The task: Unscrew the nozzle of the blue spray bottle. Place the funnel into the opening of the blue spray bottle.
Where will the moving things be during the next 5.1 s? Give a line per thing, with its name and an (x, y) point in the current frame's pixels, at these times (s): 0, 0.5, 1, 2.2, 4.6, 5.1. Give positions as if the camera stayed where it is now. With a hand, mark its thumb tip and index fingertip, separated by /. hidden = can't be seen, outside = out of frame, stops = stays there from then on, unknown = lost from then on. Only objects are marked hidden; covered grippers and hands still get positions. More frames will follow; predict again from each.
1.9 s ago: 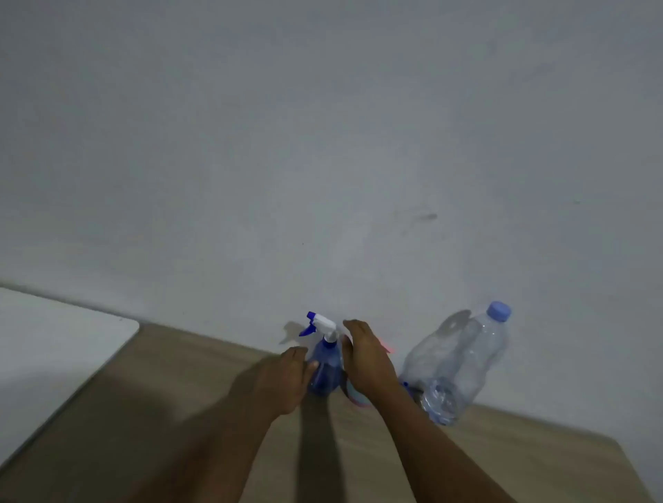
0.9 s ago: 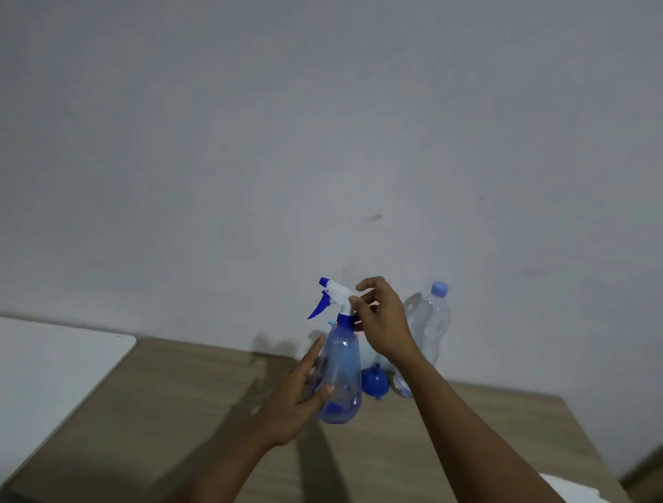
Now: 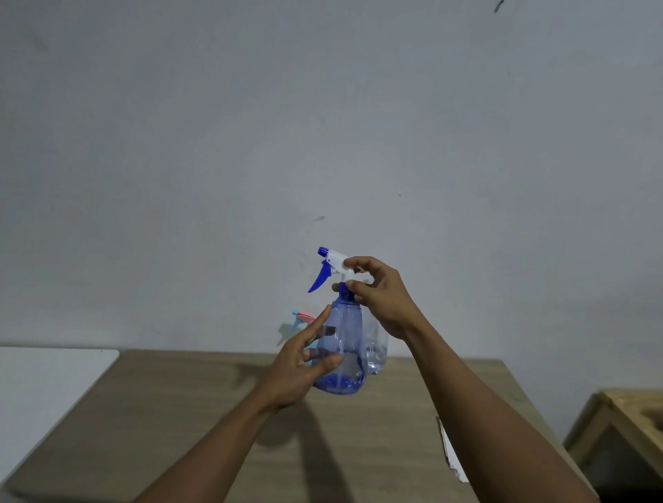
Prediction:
translucent blue spray bottle: (341, 348) (330, 346) (324, 343) (301, 381) (288, 418) (287, 414)
white and blue spray nozzle: (336, 262) (324, 262) (320, 260) (377, 249) (358, 432) (358, 432)
blue funnel: (342, 359) (342, 359) (342, 359) (342, 359) (328, 355) (307, 356)
left hand: (345, 355)/(330, 309) (334, 353)/(320, 308) (328, 352)/(314, 309) (304, 395)/(297, 350) (288, 430)/(276, 401) (284, 432)/(276, 399)
right hand: (347, 284)/(343, 266) (330, 282)/(331, 266) (326, 282)/(327, 263) (378, 272)/(384, 254) (348, 352)/(344, 358) (327, 360)/(319, 361)

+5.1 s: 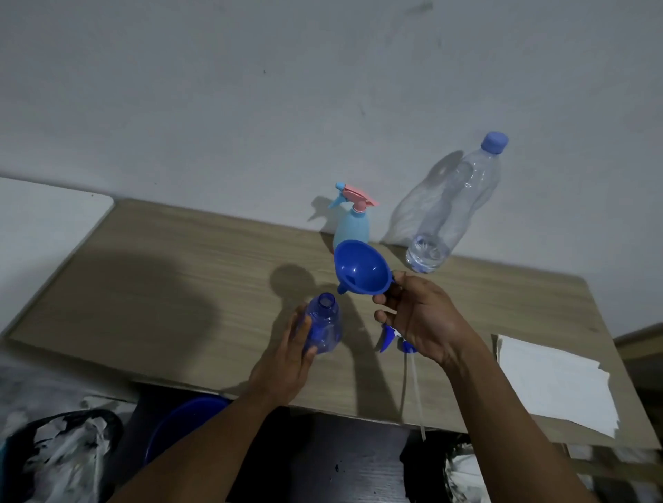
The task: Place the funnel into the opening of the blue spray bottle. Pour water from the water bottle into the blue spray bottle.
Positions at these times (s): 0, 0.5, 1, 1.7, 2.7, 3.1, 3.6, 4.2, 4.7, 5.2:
blue funnel: (362, 268) (336, 279) (329, 289) stops
clear plastic water bottle: (457, 207) (457, 207) (457, 207) (457, 207) (513, 265) (532, 360) (512, 369) (507, 374) (513, 380) (508, 374)
pale blue bottle cap: (494, 142) (494, 142) (494, 142) (494, 142) (592, 203) (629, 310) (595, 322) outside outside outside
left hand: (317, 344)/(310, 308) (315, 343)/(305, 306) (316, 344)/(305, 306) (410, 372)/(395, 328) (544, 263)/(515, 221) (574, 375)/(549, 324) (608, 370)/(547, 312) (630, 347)/(648, 321) (639, 354)/(646, 347) outside/(627, 334)
right hand: (389, 277)/(379, 278) (368, 282)/(362, 290) (365, 288)/(357, 294) (488, 271)/(483, 271) (574, 289)/(579, 236) (605, 390)/(616, 334) (550, 423)/(568, 331) (529, 400)/(561, 323) (534, 403)/(568, 328) (530, 400)/(562, 324)

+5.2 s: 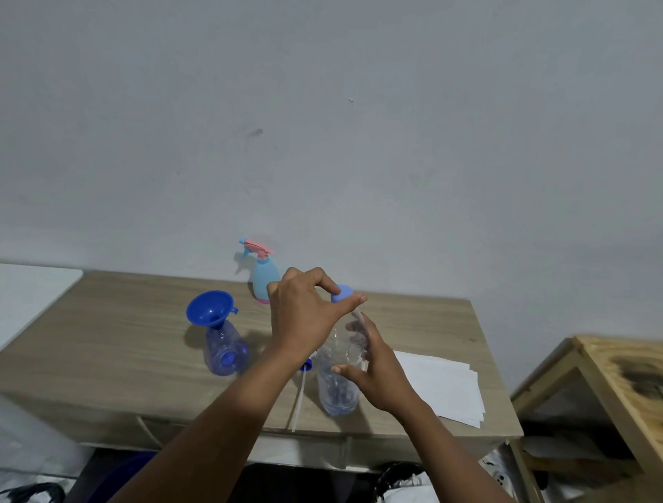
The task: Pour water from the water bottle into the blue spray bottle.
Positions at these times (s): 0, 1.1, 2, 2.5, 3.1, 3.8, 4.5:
clear plastic water bottle: (340, 358) (341, 352) (270, 329) (286, 338) (298, 333) (289, 333) (329, 328)
pale blue bottle cap: (343, 295) (252, 401) stops
left hand: (365, 292)/(339, 293) (257, 410)/(255, 400) (209, 326)/(202, 294) (203, 318)/(202, 290) (206, 315)/(205, 289) (209, 316)/(203, 287) (211, 325)/(204, 297)
right hand: (333, 365)/(354, 308) (323, 366)/(368, 314) (241, 334)/(240, 267) (256, 340)/(248, 278) (263, 334)/(251, 278) (260, 338)/(250, 280) (313, 324)/(351, 281)

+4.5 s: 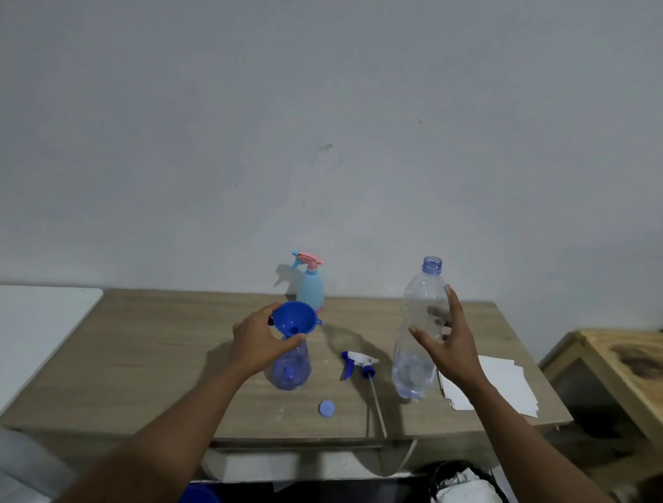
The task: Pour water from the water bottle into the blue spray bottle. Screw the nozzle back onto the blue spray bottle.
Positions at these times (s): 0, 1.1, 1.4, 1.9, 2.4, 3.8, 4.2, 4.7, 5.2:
translucent blue spray bottle: (291, 365) (291, 365) (291, 365) (292, 361) (275, 359) (277, 368) (281, 366) (310, 341) (332, 329)
white and blue spray nozzle: (359, 361) (359, 361) (359, 361) (359, 361) hidden (356, 353) (358, 332) (388, 195) (377, 161)
blue funnel: (294, 318) (294, 319) (295, 319) (309, 307) (326, 344) (312, 371) stops
left hand: (303, 337)/(289, 309) (305, 337)/(287, 307) (305, 336)/(286, 305) (296, 354)/(290, 330) (279, 353)/(270, 330) (278, 373)/(271, 337) (285, 365)/(274, 332) (304, 325)/(303, 293) (325, 309)/(328, 279)
right hand: (410, 329)/(444, 286) (351, 323)/(346, 330) (319, 314)/(318, 327) (331, 310)/(325, 317) (341, 345)/(339, 353) (355, 367)/(363, 359) (365, 346)/(368, 327) (385, 216)/(401, 197) (378, 187)/(393, 162)

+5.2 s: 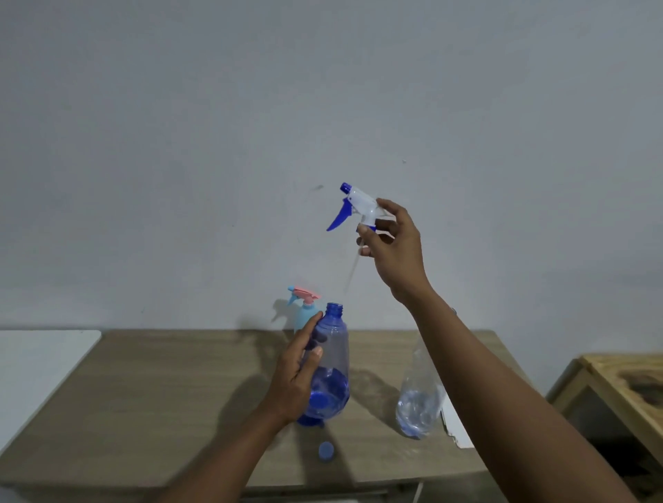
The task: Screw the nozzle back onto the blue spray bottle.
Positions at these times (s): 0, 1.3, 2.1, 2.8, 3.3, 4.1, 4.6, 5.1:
translucent blue spray bottle: (326, 366) (327, 357) (326, 358) (327, 354) (327, 348) (320, 348) (330, 360) (355, 423)
white and blue spray nozzle: (362, 203) (330, 260) (332, 261) (335, 258) (330, 253) (324, 259) (346, 275) (347, 339)
left hand: (317, 346)/(320, 316) (306, 322)/(316, 307) (307, 322)/(316, 306) (313, 321)/(320, 306) (312, 316)/(317, 300) (309, 321)/(312, 310) (315, 335)/(316, 327) (266, 404)/(245, 381)
right hand: (363, 227)/(376, 203) (336, 283)/(344, 263) (340, 285)/(327, 273) (333, 290)/(328, 277) (340, 280)/(325, 270) (327, 287)/(318, 269) (328, 276)/(330, 262) (335, 333)/(328, 348)

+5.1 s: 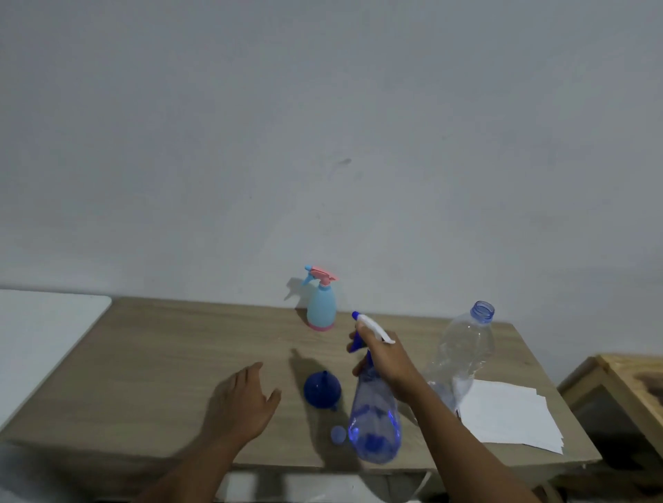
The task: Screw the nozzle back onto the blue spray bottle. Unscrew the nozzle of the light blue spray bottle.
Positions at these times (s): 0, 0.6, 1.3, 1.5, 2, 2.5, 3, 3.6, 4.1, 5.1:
translucent blue spray bottle: (374, 415) (373, 451) (326, 348) (297, 321) (280, 305) stops
white and blue spray nozzle: (371, 328) (327, 364) (321, 287) (293, 274) (271, 264) stops
light blue and pink spray bottle: (321, 304) (321, 304) (321, 304) (321, 304) (321, 304) (321, 304) (301, 269) (316, 278) (357, 317) (397, 438)
left hand: (280, 385)/(259, 360) (274, 422)/(240, 386) (273, 417)/(246, 388) (273, 416)/(245, 388) (275, 413)/(245, 390) (270, 409)/(245, 385) (319, 328)/(311, 305) (328, 331)/(322, 301) (354, 347)/(339, 306) (371, 383)/(352, 312)
right hand: (359, 321)/(350, 335) (313, 357)/(318, 375) (317, 291)/(326, 302) (291, 277)/(297, 286) (271, 265)/(278, 274) (287, 261)/(299, 248) (336, 277)/(338, 269) (336, 285)/(338, 288) (368, 273)/(374, 272) (368, 290)/(367, 281)

